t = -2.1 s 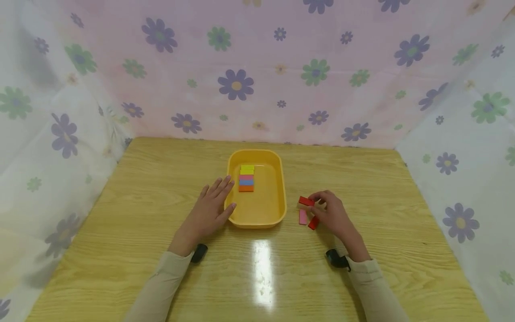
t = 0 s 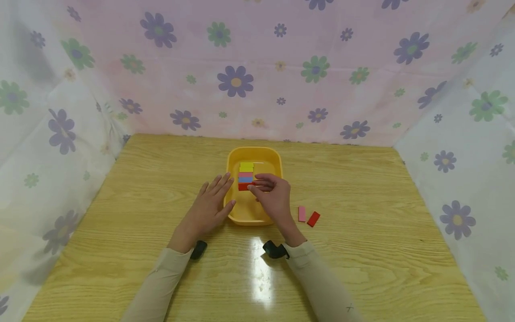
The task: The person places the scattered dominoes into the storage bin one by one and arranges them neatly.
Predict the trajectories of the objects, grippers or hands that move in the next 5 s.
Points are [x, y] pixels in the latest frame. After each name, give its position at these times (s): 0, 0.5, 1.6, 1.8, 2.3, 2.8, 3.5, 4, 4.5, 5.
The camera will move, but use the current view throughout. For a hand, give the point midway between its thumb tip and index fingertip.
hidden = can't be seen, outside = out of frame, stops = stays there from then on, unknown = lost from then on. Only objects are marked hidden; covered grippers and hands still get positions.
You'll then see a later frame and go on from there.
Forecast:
right hand: [245, 182] [241, 179] [246, 186] [247, 186] [248, 186] [249, 186] [254, 179] [259, 174] [291, 185] [305, 212]

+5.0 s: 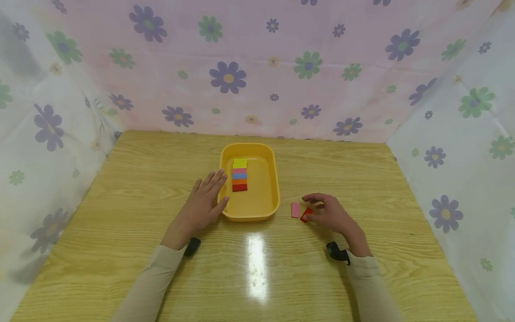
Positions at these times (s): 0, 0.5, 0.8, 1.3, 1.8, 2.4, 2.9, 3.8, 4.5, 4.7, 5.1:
red domino: [307, 215] [307, 215] [306, 214] [306, 216] [305, 219] [298, 219] [277, 221] [252, 200] [241, 183] [240, 185] [237, 197]
right hand: [299, 208] [302, 215] [303, 217] [302, 218] [302, 221] [295, 220] [277, 221] [251, 200] [241, 182] [238, 182] [235, 189]

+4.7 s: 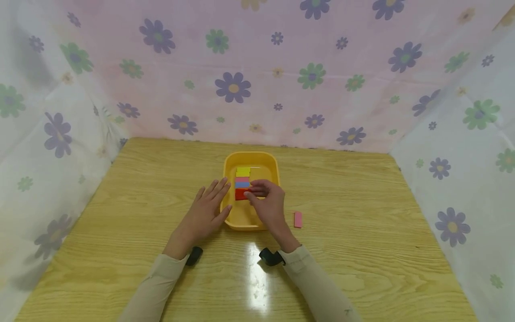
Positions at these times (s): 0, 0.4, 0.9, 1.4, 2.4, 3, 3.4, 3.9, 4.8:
red domino: [243, 192] [240, 204] stops
right hand: [241, 189] [238, 197] [243, 197] [244, 195] [244, 193] [262, 178] [291, 184] [288, 208] [293, 217]

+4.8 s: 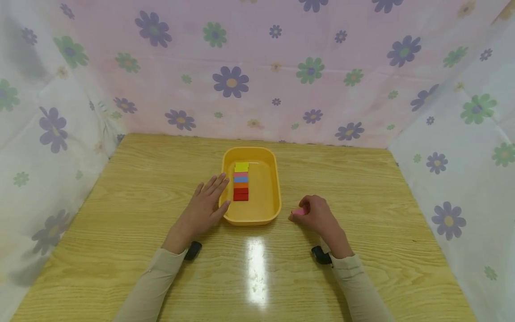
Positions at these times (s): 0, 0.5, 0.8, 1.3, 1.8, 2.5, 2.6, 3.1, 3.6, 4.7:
pink domino: [299, 211] [299, 215] [300, 214] [303, 217] [300, 219] [292, 222] [291, 222] [276, 216] [261, 206] [241, 202]
right hand: [291, 212] [295, 216] [297, 216] [299, 219] [298, 222] [291, 221] [290, 220] [278, 213] [261, 204] [239, 191]

